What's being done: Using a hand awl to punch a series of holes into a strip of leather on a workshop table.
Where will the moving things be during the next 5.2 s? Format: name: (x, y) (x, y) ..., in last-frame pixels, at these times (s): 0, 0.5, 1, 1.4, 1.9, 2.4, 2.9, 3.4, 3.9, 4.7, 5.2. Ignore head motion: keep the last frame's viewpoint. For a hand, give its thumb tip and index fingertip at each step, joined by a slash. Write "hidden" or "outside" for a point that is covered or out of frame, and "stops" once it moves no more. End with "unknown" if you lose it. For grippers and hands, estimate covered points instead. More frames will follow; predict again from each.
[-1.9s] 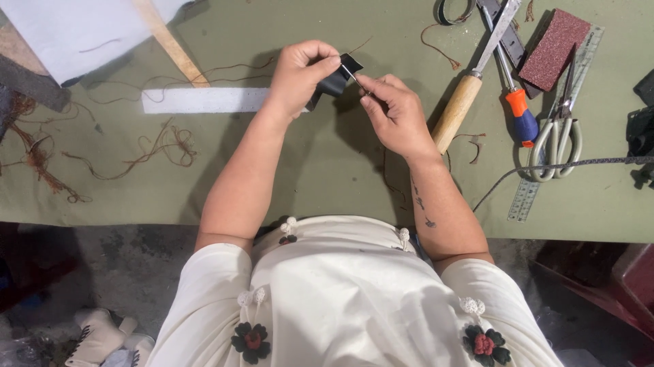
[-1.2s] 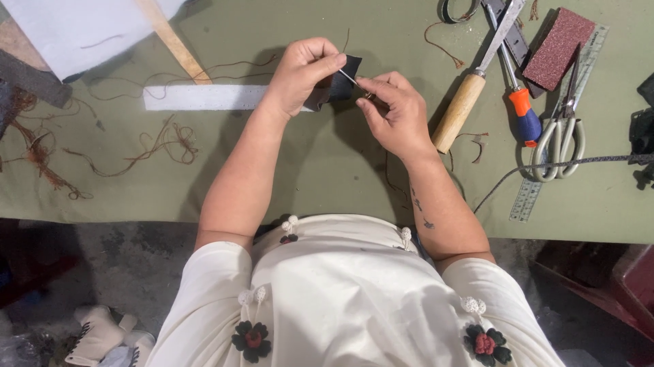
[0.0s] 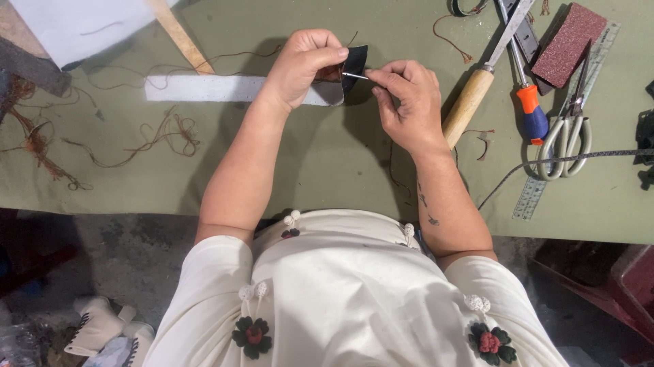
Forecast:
black leather strip with white backing: (261, 89) (260, 89) (261, 89) (263, 89) (262, 90) (274, 84) (303, 83) (298, 83) (255, 68) (237, 89) (249, 95)
wooden-handled awl: (378, 84) (379, 83) (382, 82) (377, 85) (368, 106) (575, 149) (630, 191) (638, 239) outside (604, 209) (421, 125)
long brown thread: (233, 55) (232, 55) (233, 55) (235, 54) (239, 54) (411, 56) (427, 113) (428, 128) (424, 133) (382, 133) (326, 128)
left hand: (348, 51)/(336, 63) (347, 50)/(336, 63) (348, 49)/(340, 61) (353, 55)/(342, 65) (351, 50)/(337, 60) outside (261, 21)/(263, 30) (249, 23)/(248, 40) outside outside outside/(184, 13)
right hand: (380, 84)/(367, 73) (380, 84)/(368, 73) (384, 85)/(371, 71) (377, 88)/(367, 76) (360, 104)/(350, 106) (577, 146)/(582, 145) outside (640, 231)/(651, 220) outside outside (407, 115)/(424, 86)

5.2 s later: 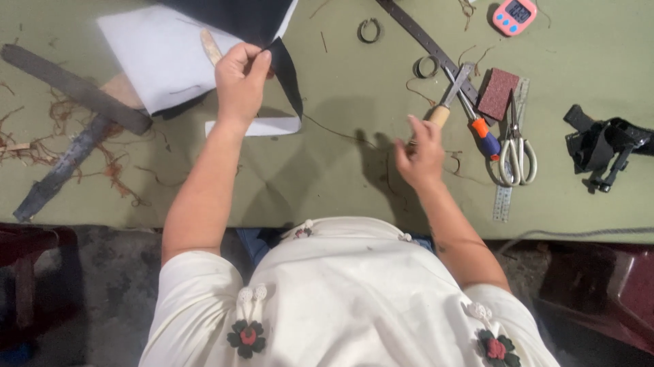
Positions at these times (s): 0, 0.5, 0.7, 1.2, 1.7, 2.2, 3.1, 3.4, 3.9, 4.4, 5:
black leather strip with white backing: (297, 115) (325, 74) (377, 92) (394, 80) (399, 97) (405, 97) (381, 118) (374, 118) stops
wooden-handled awl: (411, 146) (403, 118) (405, 88) (514, 107) (366, 121) (367, 115) (401, 116) (398, 117) (407, 110) (357, 143) (356, 143)
long brown thread: (347, 136) (366, 135) (378, 137) (391, 83) (465, 168) (465, 163) (431, 106) (429, 104) (416, 113) (404, 121) (403, 120)
left hand: (266, 54)/(266, 65) (332, 31)/(333, 44) (392, 47)/(386, 58) (283, 47)/(289, 59) (326, 105)/(328, 113) (332, 108)/(332, 117) (358, 144)/(340, 128) (359, 129)/(359, 120) (337, 115)/(340, 116) (332, 117)/(340, 109) (330, 119)/(340, 113)
right hand: (399, 140)/(409, 119) (377, 122)/(387, 94) (375, 105)/(412, 34) (493, 112)/(507, 77) (346, 125)/(349, 114) (353, 114)/(355, 117) (381, 122)/(387, 123) (378, 123)/(383, 125) (418, 84)/(410, 85) (354, 146)/(349, 130) (354, 146)/(348, 132)

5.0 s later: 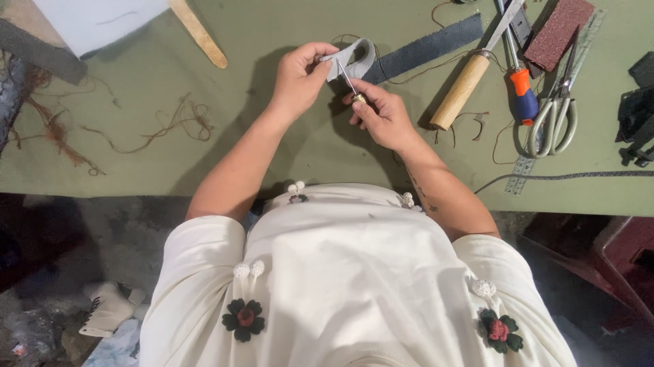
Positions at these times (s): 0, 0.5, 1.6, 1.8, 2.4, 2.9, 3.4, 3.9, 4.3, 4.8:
wooden-handled awl: (359, 99) (357, 99) (356, 100) (360, 96) (357, 97) (353, 103) (350, 109) (348, 105) stops
long brown thread: (424, 70) (427, 69) (433, 69) (430, 69) (427, 72) (427, 72) (427, 74) (336, 64) (338, 49) (343, 47)
left hand: (326, 63)/(339, 54) (335, 62)/(339, 59) (343, 75)/(351, 75) (351, 77)/(343, 60) (336, 77)/(335, 85) (332, 73)/(331, 81) (336, 75)/(331, 79) (334, 77)/(329, 84) (335, 80)/(328, 63) (338, 83)/(350, 71)

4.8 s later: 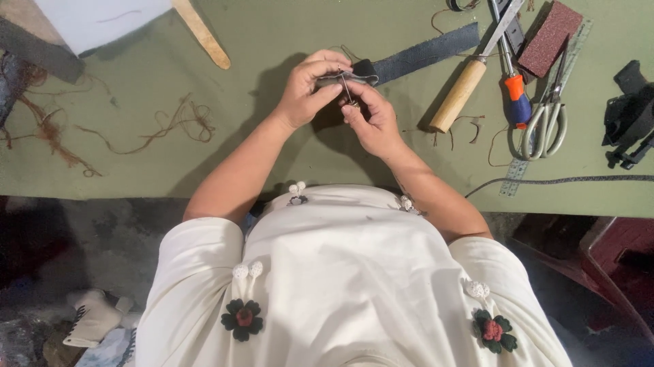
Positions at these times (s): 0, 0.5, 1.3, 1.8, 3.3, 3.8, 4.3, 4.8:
black leather strip with white backing: (386, 68) (386, 69) (383, 68) (383, 69) (375, 73) (374, 74) (376, 72) (354, 65)
wooden-handled awl: (352, 104) (351, 102) (346, 101) (348, 97) (353, 107) (356, 108) (401, 79) (378, 71)
long brown thread: (344, 49) (339, 48) (338, 49) hidden (381, 52) (380, 53) (358, 43) (350, 48)
left hand: (340, 84)/(352, 73) (339, 75)/(330, 67) (328, 70)/(326, 73) (325, 60)/(324, 66) (325, 59)/(324, 65) (330, 62)/(327, 62) (328, 75)/(340, 83) (338, 81)/(344, 83)
right hand: (345, 106)/(343, 83) (344, 105)/(344, 81) (340, 105)/(341, 82) (340, 101)/(342, 74) (345, 112)/(345, 88) (347, 113)/(347, 99) (382, 78)/(387, 65) (351, 70)/(358, 67)

